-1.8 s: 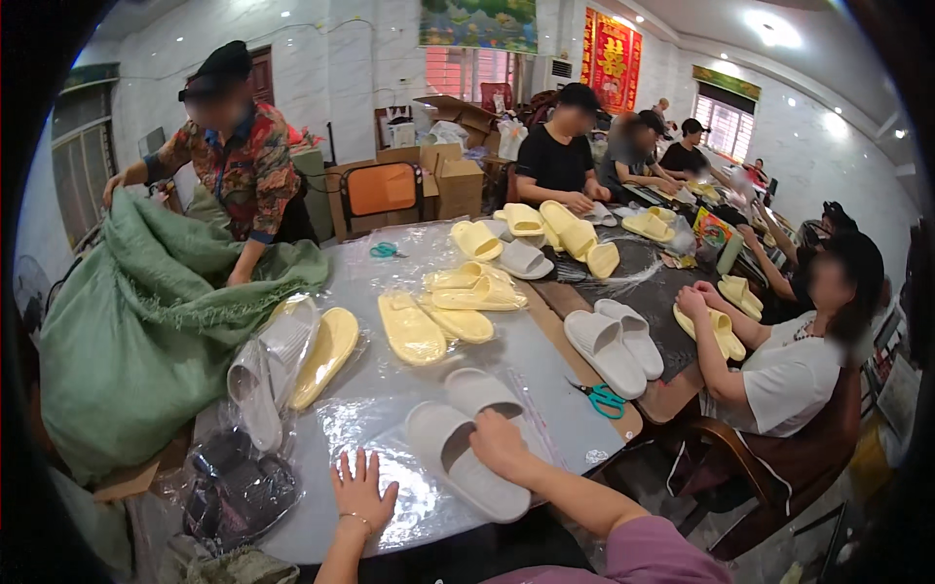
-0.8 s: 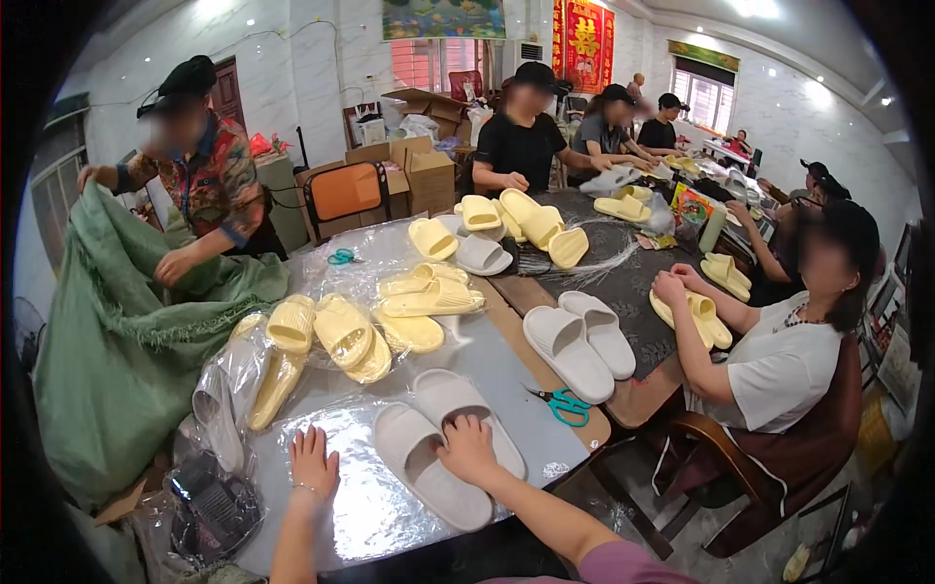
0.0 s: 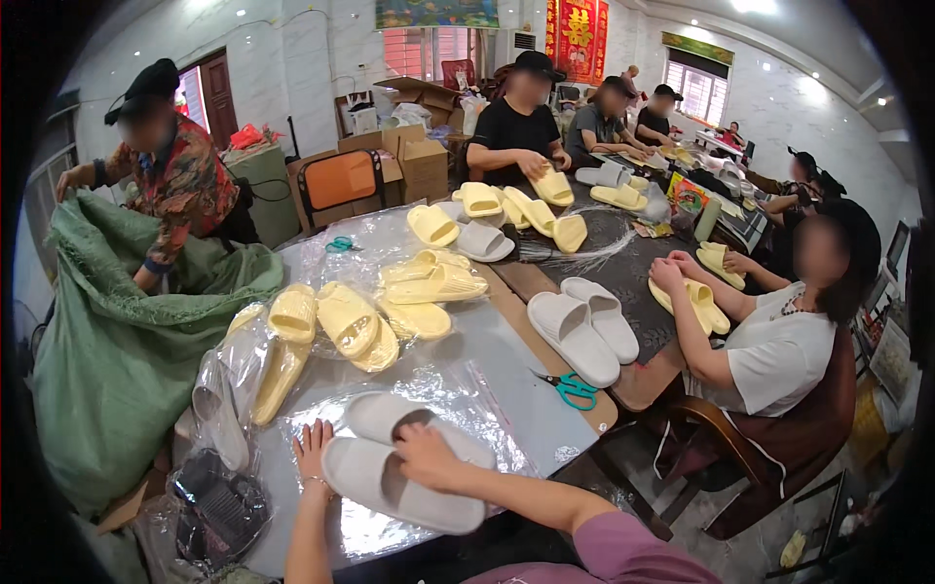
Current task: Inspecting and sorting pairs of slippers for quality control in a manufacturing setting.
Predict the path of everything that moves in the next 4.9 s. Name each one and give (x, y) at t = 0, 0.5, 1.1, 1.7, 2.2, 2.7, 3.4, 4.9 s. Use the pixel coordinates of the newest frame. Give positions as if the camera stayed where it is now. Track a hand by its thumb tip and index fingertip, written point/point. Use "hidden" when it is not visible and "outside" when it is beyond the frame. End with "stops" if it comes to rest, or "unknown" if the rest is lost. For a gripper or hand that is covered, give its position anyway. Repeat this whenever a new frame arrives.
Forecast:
pair of light grey slippers: (406, 461) (437, 449) (416, 470) (422, 469) (426, 469) (423, 468) (431, 470) (417, 456)
left hand: (338, 449)/(323, 417) (358, 486)/(336, 453) (348, 514)/(337, 485) (396, 454)/(371, 418) unknown
right hand: (401, 465)/(396, 449) (441, 456)/(436, 438) (429, 481)/(406, 457) (473, 432)/(473, 428) (469, 431)/(471, 433) (471, 437)/(472, 435) (484, 438)/(486, 435) (544, 436)/(550, 432)

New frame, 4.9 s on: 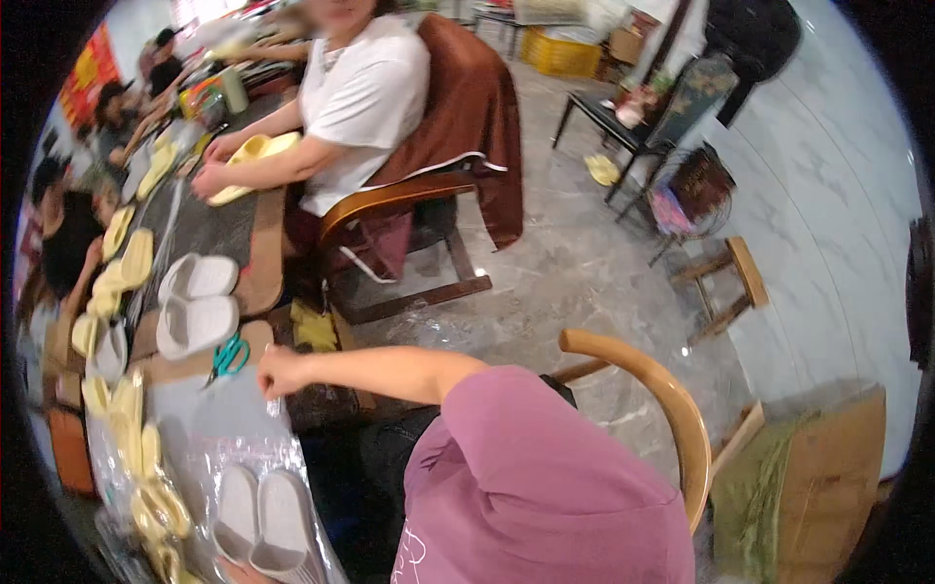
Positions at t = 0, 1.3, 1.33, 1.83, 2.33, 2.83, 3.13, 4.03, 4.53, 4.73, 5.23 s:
pair of light grey slippers: (266, 526) (260, 515) (263, 514) (203, 420) (191, 358) stops
left hand: (237, 557)/(218, 555) outside stops
right hand: (271, 401)/(270, 393) (259, 502)/(248, 506) (260, 502)/(249, 506) (207, 411)/(194, 405) (185, 372)/(177, 362) (224, 477)/(208, 472) (274, 509)/(255, 502) stops

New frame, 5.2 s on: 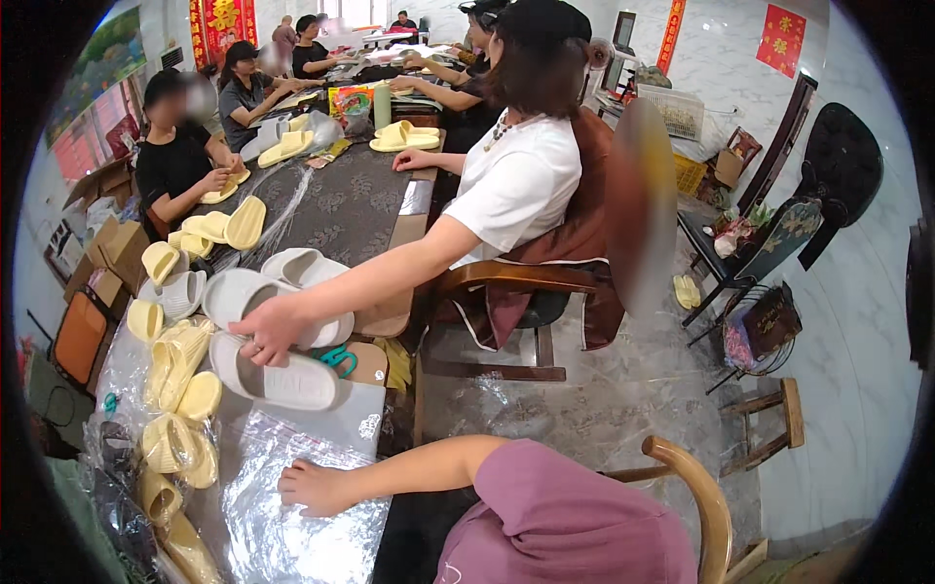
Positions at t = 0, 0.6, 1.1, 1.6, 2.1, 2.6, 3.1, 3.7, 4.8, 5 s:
pair of black slippers: (122, 545) (122, 545) (122, 545) (112, 508) (180, 508) (295, 548) (300, 538) (311, 498) (299, 470) (300, 492)
clear plastic bag: (119, 543) (119, 543) (119, 543) (110, 507) (188, 511) (302, 544) (305, 537) (311, 507) (305, 545) (313, 561)
left hand: outside outside outside/(264, 582) outside outside (239, 583)/(241, 572) outside/(242, 577) (234, 560)/(236, 554) (263, 555)/(234, 553) (308, 574)/(273, 570)
right hand: (309, 516)/(291, 504) (267, 464)/(261, 459) (150, 474)/(157, 454) (125, 508)/(134, 498) (281, 557)/(261, 535) (309, 486)/(285, 469) (313, 465)/(299, 452) (323, 455)/(300, 445) (305, 444)/(284, 425) (305, 463)/(282, 447)

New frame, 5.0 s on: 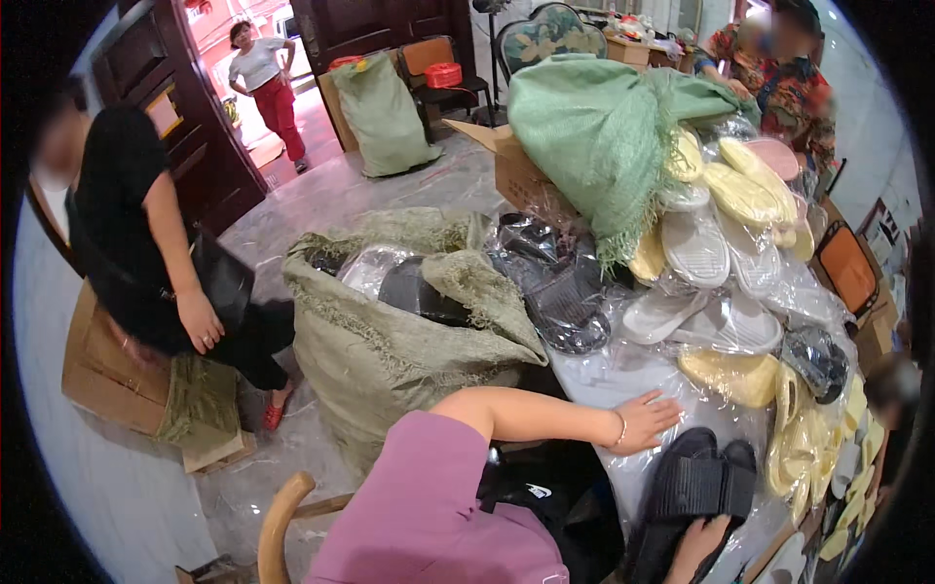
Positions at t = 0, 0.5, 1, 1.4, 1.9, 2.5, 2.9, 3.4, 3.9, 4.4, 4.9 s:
pair of black slippers: (692, 499) (693, 516) (701, 491) (696, 492) (695, 496) (682, 488) (683, 484) (683, 485) (688, 481) (687, 501) (691, 504)
clear plastic bag: (654, 460) (653, 473) (677, 474) (661, 475) (669, 478) (671, 514) stops
left hand: (651, 441)/(678, 416) (643, 434)/(665, 411) (680, 394)/(671, 385) (674, 407)/(684, 386) (670, 376)/(655, 370) (682, 375)/(690, 330) (698, 405)/(720, 385) (692, 390)/(717, 369) (655, 404)/(682, 389) (666, 403)/(683, 377) (705, 473)/(731, 456)
right hand: (700, 518)/(722, 508) (697, 536)/(707, 530) (700, 498)/(715, 490) (700, 501)/(714, 494) (695, 506)/(701, 503) (684, 477)/(694, 470) (683, 472)/(694, 465) (681, 472)/(693, 470) (686, 467)/(698, 464) (701, 508)/(724, 492) (710, 542)/(715, 543)

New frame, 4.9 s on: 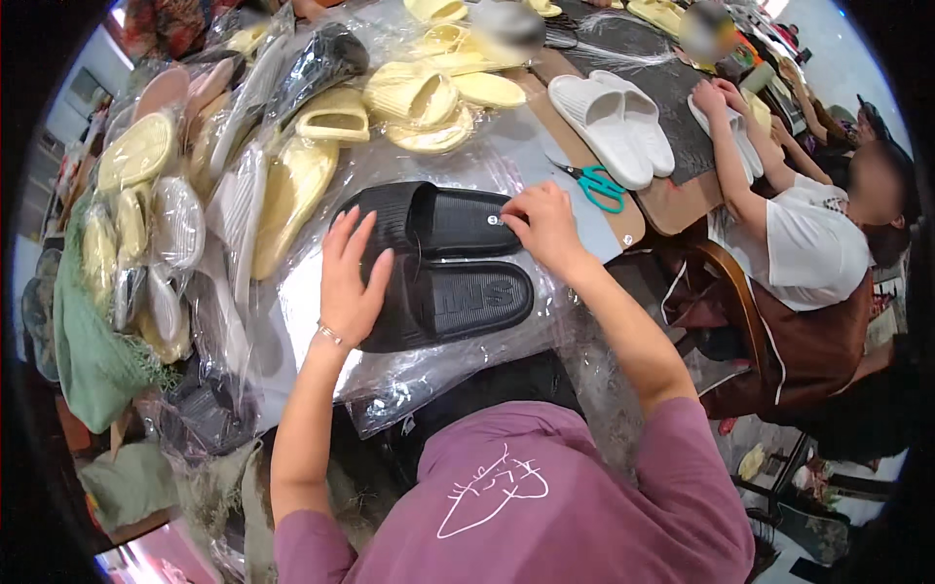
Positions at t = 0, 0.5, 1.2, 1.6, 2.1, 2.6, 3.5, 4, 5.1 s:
pair of black slippers: (431, 266) (429, 266) (425, 264) (436, 263) (436, 260) (439, 265) (443, 268) (425, 268) (629, 122)
right hand: (507, 220)/(510, 213) (492, 222)/(495, 217) (486, 223)/(489, 220) (468, 215)/(474, 213) (456, 216)/(456, 210) (463, 218)/(467, 213) (617, 239)/(623, 235) (415, 281)/(419, 244) (494, 59)/(507, 41)

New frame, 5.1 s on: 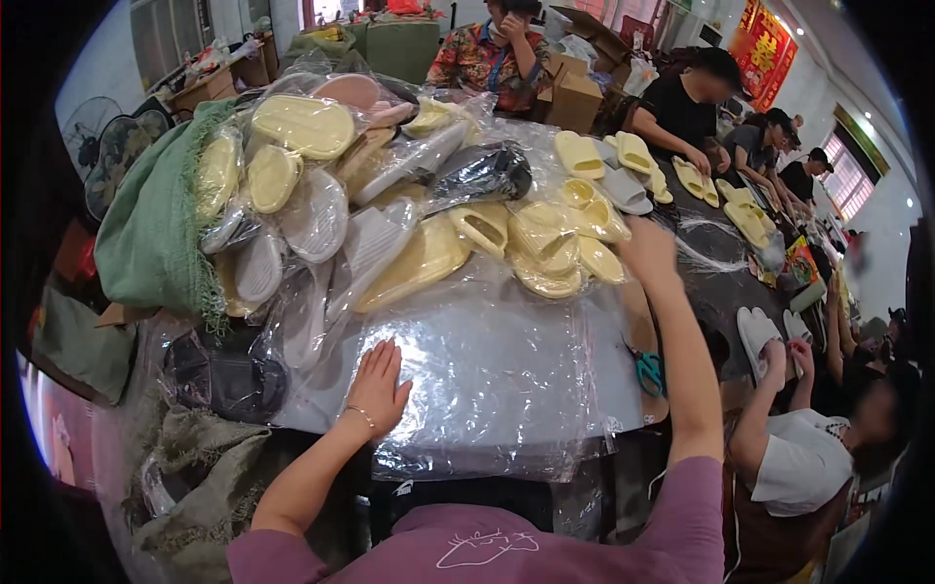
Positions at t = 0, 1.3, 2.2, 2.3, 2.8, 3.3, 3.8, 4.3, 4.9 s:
pair of black slippers: (690, 324) hidden (689, 346) stops
pair of light grey slippers: (343, 277) (485, 272) (502, 374) (502, 372) (493, 388) (491, 381) (483, 381) (541, 376) (526, 380)
clear plastic bag: (340, 282) (497, 292) (495, 384) (496, 381) (492, 394) (489, 390) (477, 394) (471, 391) (437, 409)
left hand: (407, 384)/(394, 348) (404, 384)/(400, 358) (387, 363)/(391, 350) (393, 345)/(385, 346) (401, 329)/(394, 341) (396, 320)/(396, 329) (411, 402)/(403, 358) (402, 399)/(398, 362) (429, 397)/(421, 351)
right hand: (616, 239)/(630, 226) (558, 230)/(539, 206) (595, 352)/(600, 348) (593, 359)/(594, 355) (587, 357)/(578, 353) (592, 393)/(558, 397) (557, 377)/(540, 349) (564, 375)/(552, 360) (560, 384)/(566, 359)

